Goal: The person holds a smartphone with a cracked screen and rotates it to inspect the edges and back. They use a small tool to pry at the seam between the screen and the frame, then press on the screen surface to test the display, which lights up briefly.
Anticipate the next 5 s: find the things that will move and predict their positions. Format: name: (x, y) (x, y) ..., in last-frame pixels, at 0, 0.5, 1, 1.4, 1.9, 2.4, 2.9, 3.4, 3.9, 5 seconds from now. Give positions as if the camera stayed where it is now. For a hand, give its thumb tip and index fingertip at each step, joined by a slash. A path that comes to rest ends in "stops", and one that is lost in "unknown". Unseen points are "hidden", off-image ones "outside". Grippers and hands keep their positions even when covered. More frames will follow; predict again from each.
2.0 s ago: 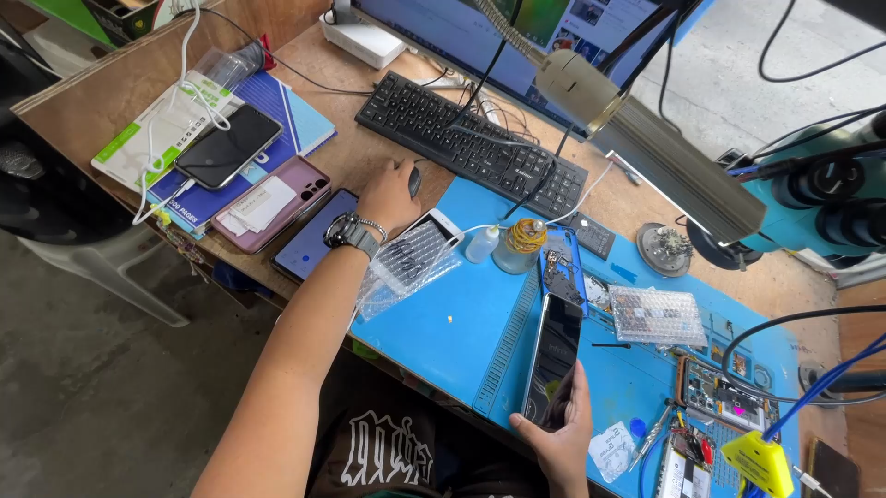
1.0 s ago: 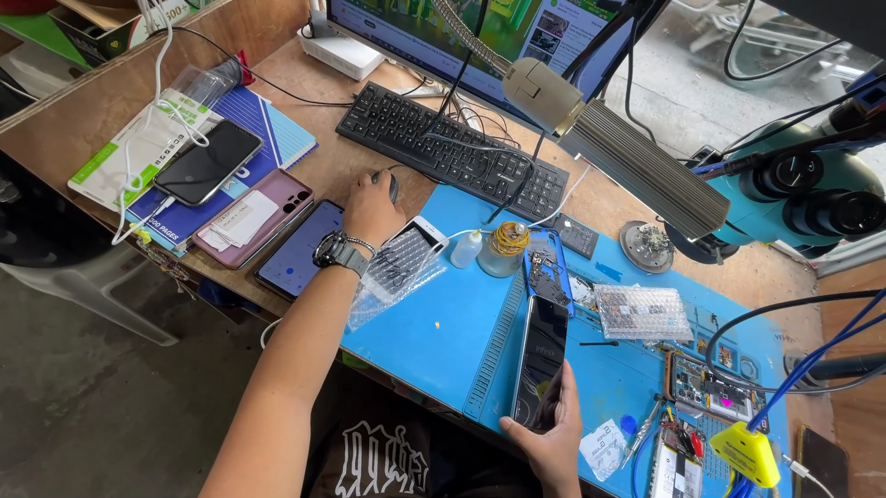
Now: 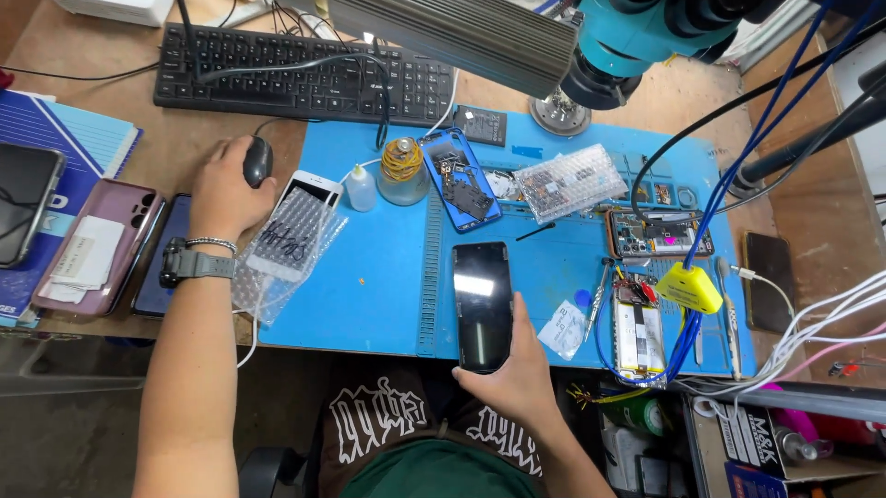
smartphone with black screen and silver-white back: (483, 306) (464, 300) stops
right hand: (454, 370)/(518, 292) (436, 364)/(497, 289) (437, 370)/(495, 293) (454, 367)/(491, 294) stops

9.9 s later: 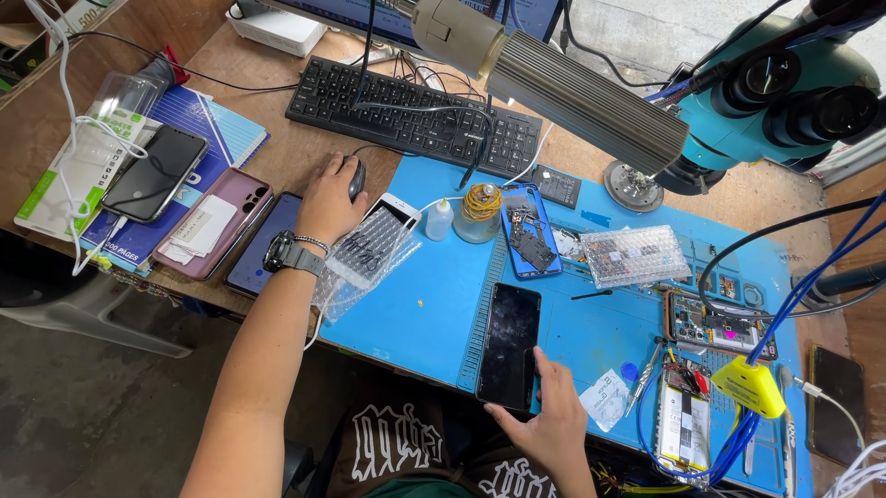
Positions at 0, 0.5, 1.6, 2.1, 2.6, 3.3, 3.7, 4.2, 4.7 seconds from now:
left hand: (364, 192)/(354, 159) (363, 193)/(354, 159) (364, 194)/(355, 160) (364, 194)/(354, 160) (362, 191)/(350, 156) (371, 201)/(351, 157) (473, 380)/(474, 336) (493, 399)/(498, 371) (504, 386)/(504, 371)
right hand: (489, 404)/(535, 346) (488, 404)/(535, 346) (488, 404)/(535, 346) (488, 404)/(535, 346) (489, 402)/(536, 344) (490, 397)/(535, 341) (486, 404)/(534, 348) (505, 405)/(540, 356) (532, 361)/(511, 350)

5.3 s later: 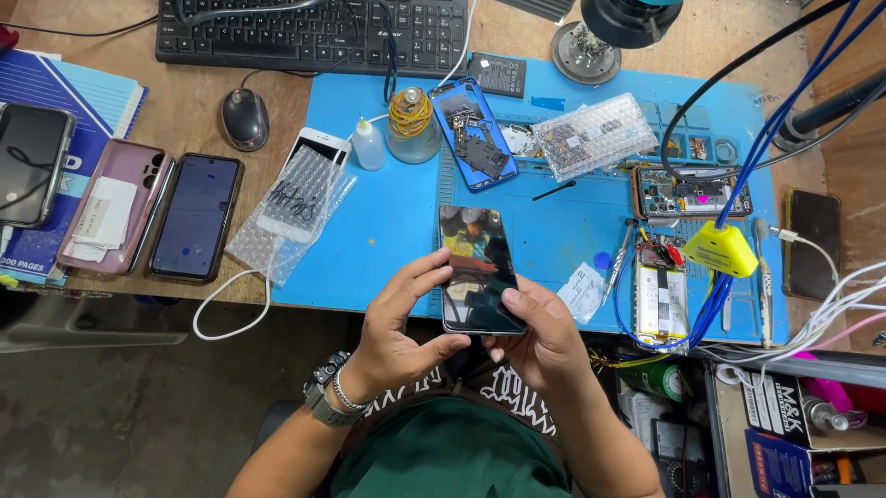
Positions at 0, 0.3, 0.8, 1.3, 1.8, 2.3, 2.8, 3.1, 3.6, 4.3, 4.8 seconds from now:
smartphone with black screen and silver-white back: (479, 270) (484, 274) (458, 326) (473, 350) (477, 349) (476, 356) (475, 357) (477, 356) (447, 336) (414, 334) (402, 341)
left hand: (470, 340)/(448, 268) (458, 358)/(431, 252) (448, 321)/(449, 299) (462, 355)/(472, 332) (466, 356)/(474, 330) (468, 358)/(477, 335) (470, 360)/(480, 335) (471, 360)/(481, 332) (432, 308)/(445, 286) (398, 289)/(420, 291) (385, 298)/(412, 298)
right hand: (507, 292)/(481, 289) (506, 312)/(484, 297) (488, 369)/(473, 331) (515, 336)/(519, 296) (514, 328)/(512, 320) (500, 335)/(507, 312) (509, 328)/(508, 315) (511, 329)/(510, 317) (481, 353)/(483, 304) (426, 423)/(432, 378) (419, 430)/(419, 386)

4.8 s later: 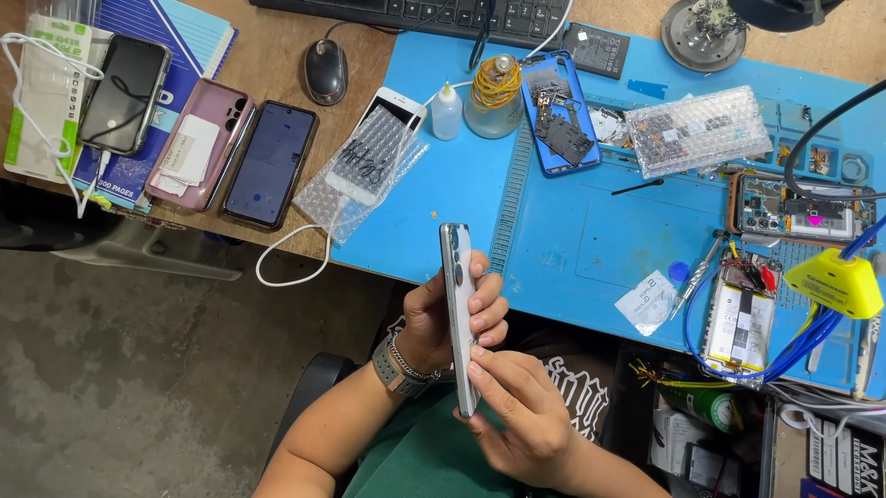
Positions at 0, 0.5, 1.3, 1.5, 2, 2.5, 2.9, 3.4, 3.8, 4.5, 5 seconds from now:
smartphone with black screen and silver-white back: (460, 318) (473, 319) (483, 328) (479, 328) (476, 327) (470, 323) (457, 334) (513, 329) (598, 235) stops
left hand: (448, 272)/(476, 276) (461, 301)/(475, 287) (469, 327)/(483, 300) (460, 330)/(477, 302) (456, 324)/(474, 299) (447, 311)/(471, 295) (412, 311)/(464, 292) (481, 281)/(522, 261) (428, 331)/(418, 337) (368, 254)/(371, 238) (364, 264)/(368, 259)
right hand: (465, 410)/(472, 367) (467, 391)/(494, 336) (483, 371)/(496, 344) (478, 371)/(491, 352) (472, 373)/(487, 341) (463, 392)/(490, 328) (499, 367)/(483, 350) (525, 357)/(507, 320) (587, 273)/(595, 247) (578, 288)/(590, 236) (580, 285)/(597, 234)

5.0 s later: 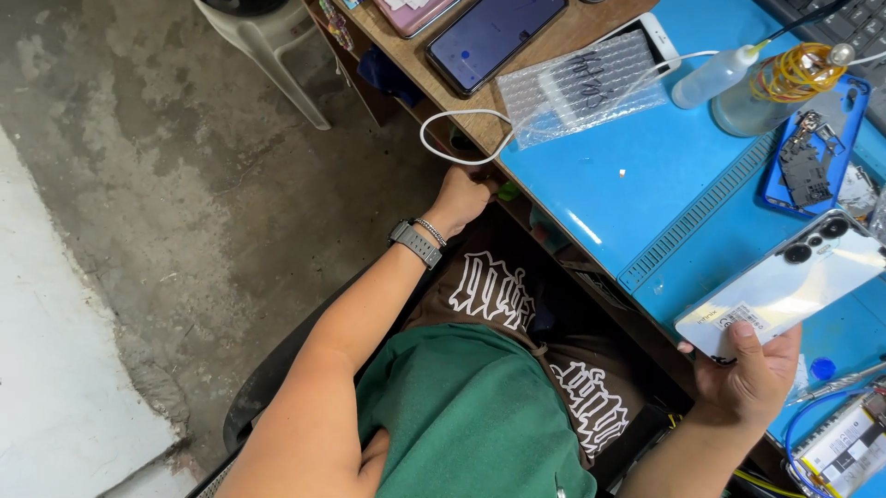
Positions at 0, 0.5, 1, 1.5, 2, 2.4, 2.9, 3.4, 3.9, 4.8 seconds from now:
left hand: (497, 182)/(503, 179) (500, 183)/(502, 182) (501, 191)/(505, 189) (497, 186)/(498, 183) (493, 185)/(491, 179) (490, 186)/(491, 179) (495, 187)/(493, 181) (494, 185)/(487, 179) (485, 185)/(481, 181) (493, 188)/(493, 182)
right hand: (740, 322)/(778, 285) (738, 321)/(773, 284) (739, 323)/(771, 284) (734, 321)/(764, 287) (731, 320)/(766, 287) (732, 321)/(763, 287) (744, 321)/(769, 296) (743, 320)/(765, 297) (736, 315)/(760, 293) (735, 313)/(761, 286)

